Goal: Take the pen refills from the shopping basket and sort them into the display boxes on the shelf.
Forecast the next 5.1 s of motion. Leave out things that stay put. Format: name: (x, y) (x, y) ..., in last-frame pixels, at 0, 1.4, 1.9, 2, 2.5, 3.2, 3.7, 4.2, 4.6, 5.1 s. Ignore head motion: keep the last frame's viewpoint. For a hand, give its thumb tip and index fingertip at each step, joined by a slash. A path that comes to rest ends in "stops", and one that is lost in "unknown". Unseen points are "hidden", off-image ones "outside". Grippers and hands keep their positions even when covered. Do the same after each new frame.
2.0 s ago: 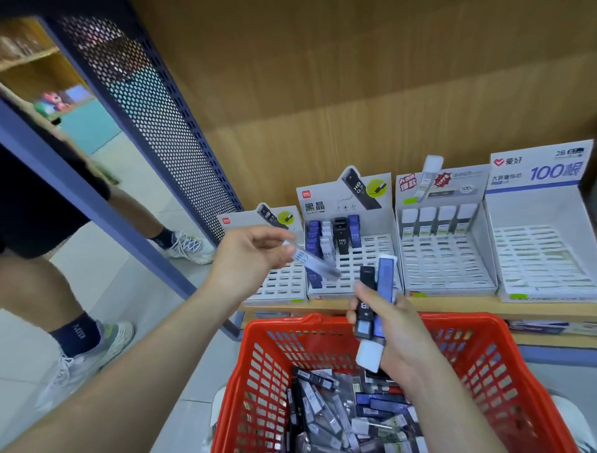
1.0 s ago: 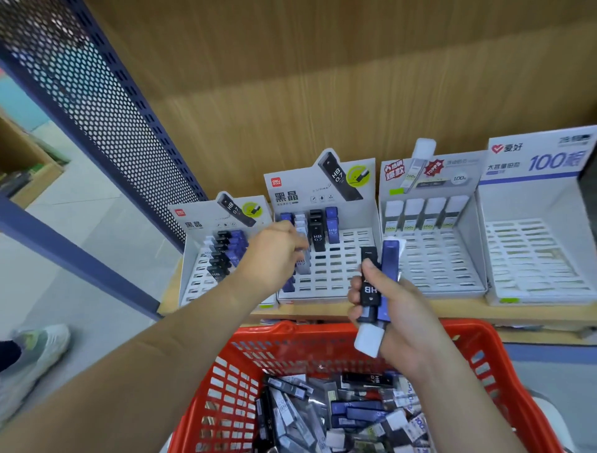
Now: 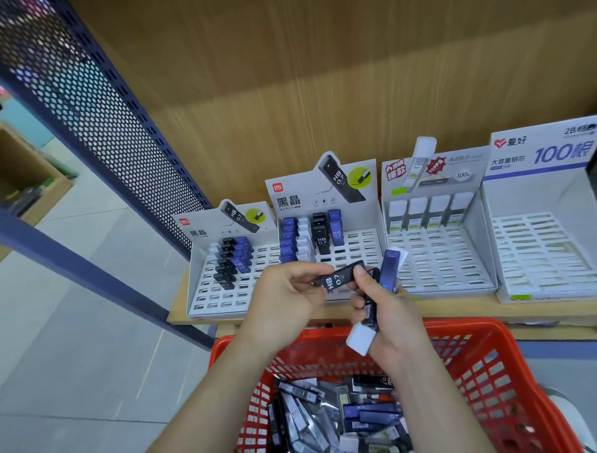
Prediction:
black refill case: (340, 276) (223, 288) hidden hidden hidden (219, 292) stops
black refill case: (371, 299) (270, 323) (270, 311) (272, 304) (219, 296) (216, 299) stops
blue refill case: (388, 275) (283, 308) (298, 303) (299, 302) (283, 318) (275, 325) (273, 320) (274, 317) (283, 307) (318, 368)
clear refill case with white cap: hidden (283, 288) (314, 286) (316, 285) (289, 298) (283, 306) (281, 300) (274, 294) (319, 267) (329, 297)
clear refill case with white cap: (366, 328) (281, 354) (285, 341) (285, 341) (289, 363) (286, 368) (285, 368) (294, 374) (328, 337) (356, 364)
left hand: (323, 287)/(336, 269) (217, 285)/(225, 280) (270, 313)/(262, 315) (272, 320)/(265, 310) (214, 276)/(210, 290) (205, 293)/(212, 293) (213, 295)/(204, 295) (264, 289)/(265, 275) (275, 333)/(270, 329) (314, 353)/(311, 318)
right hand: (350, 271)/(353, 275) (254, 312)/(244, 303) (267, 291)/(267, 288) (268, 289)/(271, 292) (256, 308)/(262, 314) (256, 314)/(262, 320) (257, 308)/(260, 315) (268, 292)/(255, 314) (288, 293)/(296, 287) (293, 333)/(306, 331)

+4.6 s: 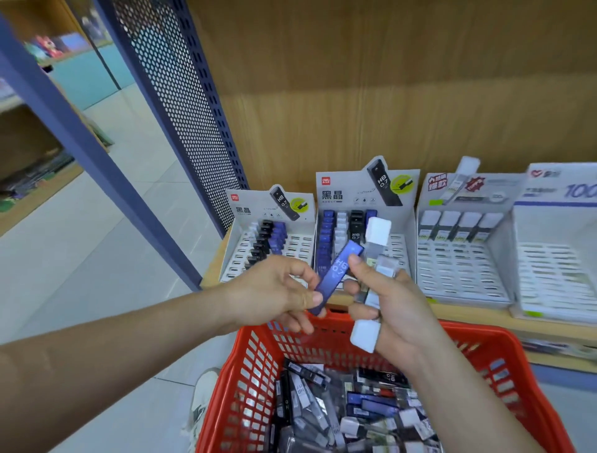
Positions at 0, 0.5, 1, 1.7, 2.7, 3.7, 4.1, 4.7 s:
blue refill case: (335, 277) (361, 328) (361, 226) (368, 234) hidden hidden hidden hidden
clear refill case with white cap: (374, 248) (382, 272) (447, 275) (423, 274) (417, 266) (434, 219) (434, 226) (435, 229)
clear refill case with white cap: (374, 306) (393, 329) (439, 322) (427, 328) (425, 335) (479, 312) (490, 312) (481, 284)
left hand: (324, 299)/(318, 296) (364, 315)/(359, 289) (356, 215)/(359, 216) (365, 216)/(365, 218) (429, 249)/(424, 245) (425, 210)/(435, 212) (434, 216)/(434, 218) (432, 220)/(434, 215)
right hand: (344, 265)/(349, 262) (348, 296)/(356, 298) (426, 282)/(436, 273) (411, 286)/(417, 276) (414, 276)/(398, 276) (494, 270)/(474, 270) (518, 278)/(491, 265) (504, 280)/(497, 274)

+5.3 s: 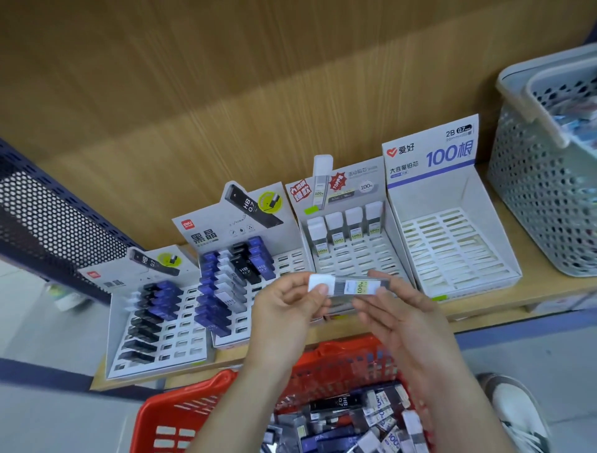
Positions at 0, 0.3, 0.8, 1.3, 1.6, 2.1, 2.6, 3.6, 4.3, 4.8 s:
clear refill case with white cap: (348, 287) (307, 253) (319, 243) stops
clear refill case with blue 100 label: hidden hidden hidden hidden hidden hidden hidden hidden (274, 408) (377, 436)
clear refill case with white cap: hidden hidden hidden hidden hidden hidden hidden (327, 438) (320, 395) (418, 352)
blue refill case: hidden hidden hidden hidden hidden hidden hidden hidden (303, 434) (425, 438)
left hand: (322, 288)/(322, 279) (293, 248)/(299, 235) (313, 236)/(321, 224) (314, 233)/(326, 225) (314, 232)/(316, 229) (266, 368)/(285, 363) outside outside outside/(268, 397) (335, 313)/(350, 317)
right hand: (374, 289)/(365, 275) (372, 308)/(366, 280) (366, 307)/(360, 282) (370, 311)/(362, 288) (371, 309)/(361, 282) (324, 367)/(314, 360) outside/(315, 422) outside (257, 405)/(262, 406) (344, 425)/(315, 403)

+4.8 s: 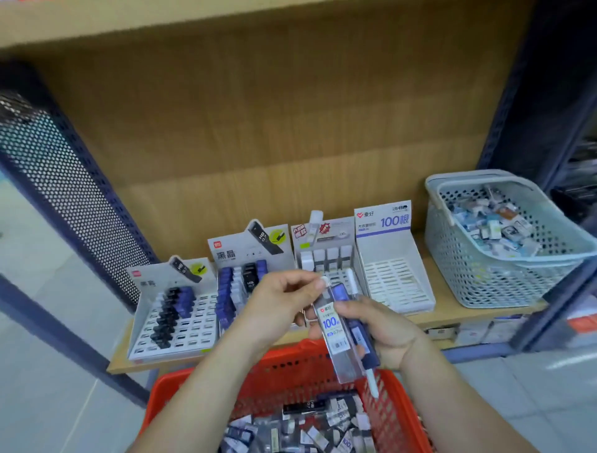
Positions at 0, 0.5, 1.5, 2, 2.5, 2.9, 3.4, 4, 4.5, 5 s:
clear refill case with blue 100 label: (336, 334) (373, 241) (371, 256) stops
clear refill case with white cap: (368, 372) (408, 334) (406, 316) (406, 307) (369, 298) (354, 263) (364, 259) (389, 240) (377, 234) (339, 254)
clear refill case with white cap: (354, 291) (423, 291) (407, 300) (437, 293) (422, 290) (403, 266) (401, 288) (410, 307) (403, 305) (387, 302)
blue refill case: (354, 325) (408, 305) (414, 296) (417, 291) (401, 286) (386, 278) (386, 294) (401, 302) (396, 299) (377, 294)
blue refill case: hidden hidden hidden hidden hidden (377, 297) (375, 309) (392, 318) (387, 319) (377, 323)
left hand: (322, 283)/(328, 287) (369, 222)/(367, 222) (375, 243)/(369, 240) (381, 263)/(384, 272) (356, 298)/(366, 292) (338, 257)/(343, 266) (367, 250)/(363, 246) (387, 228)/(376, 238) (368, 224)/(374, 217) (338, 247)/(337, 246)
right hand: (324, 311)/(309, 322) (400, 289)/(401, 286) (395, 306)/(395, 306) (424, 270)/(416, 273) (412, 263)/(409, 267) (376, 257)/(373, 257) (377, 273)/(379, 275) (403, 285)/(397, 286) (399, 290)/(391, 281) (378, 281)/(373, 280)

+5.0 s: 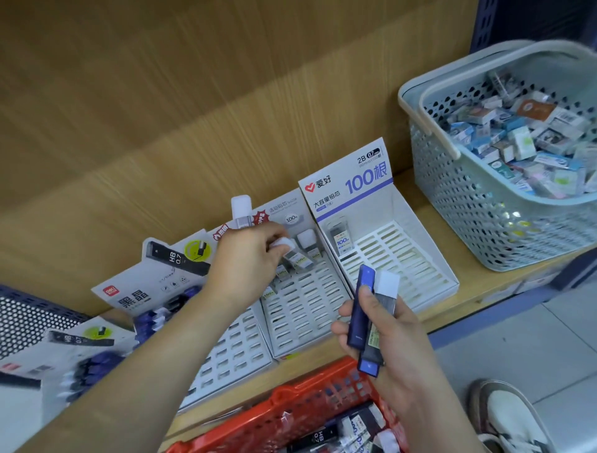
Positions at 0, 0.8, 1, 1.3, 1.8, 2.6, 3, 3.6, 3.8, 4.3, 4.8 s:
clear refill case with white cap: (292, 253) (312, 253) stops
clear refill case with white cap: (380, 318) (375, 320) (365, 317) (349, 314) (323, 302) (290, 261) (293, 257) stops
blue refill case: (361, 306) (357, 301) (346, 307) (352, 297) (362, 281) (343, 313) (332, 319) (331, 300) (302, 304) (214, 372) (189, 332)
blue refill case: (370, 360) (367, 357) (366, 366) (365, 360) (377, 323) (358, 344) (352, 349) (345, 335) (326, 344) (266, 373) (283, 346)
left hand: (287, 243)/(285, 243) (304, 240)/(304, 242) (318, 229)/(328, 229) (358, 275)/(356, 263) (294, 278)/(295, 271) (285, 250)/(284, 238) (277, 247)/(281, 249) (298, 302)/(300, 307) (293, 332)/(297, 351) (189, 359)/(185, 362) (170, 326)/(173, 314)
right hand: (358, 288)/(350, 284) (380, 275)/(342, 280) (381, 269)/(327, 281) (352, 273)/(327, 290) (340, 285)/(342, 306) (338, 305)/(325, 301) (330, 315)/(318, 317) (325, 300)/(312, 297) (300, 308)/(288, 313) (206, 358)/(218, 383) (266, 326)/(250, 315)

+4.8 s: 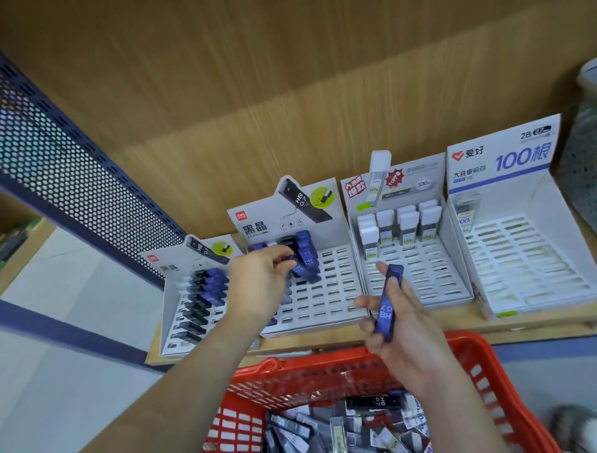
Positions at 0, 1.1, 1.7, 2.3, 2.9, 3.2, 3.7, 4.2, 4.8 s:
blue refill case: (389, 303) (337, 297) (305, 280) (311, 273) stops
handful of dark refill cases: hidden hidden hidden hidden hidden hidden hidden (285, 447) (328, 452)
left hand: (289, 257)/(290, 249) (313, 299)/(312, 289) (294, 276)/(299, 278) (291, 275)/(310, 255) (304, 370)/(312, 358) outside/(283, 436) (319, 438)/(283, 427) outside/(293, 443) outside
right hand: (385, 278)/(368, 265) (356, 290)/(351, 281) (335, 338)/(325, 311) (347, 345)/(331, 313) (422, 419)/(407, 394) outside/(427, 409) outside/(374, 442) outside/(415, 435) (328, 431)/(333, 442)

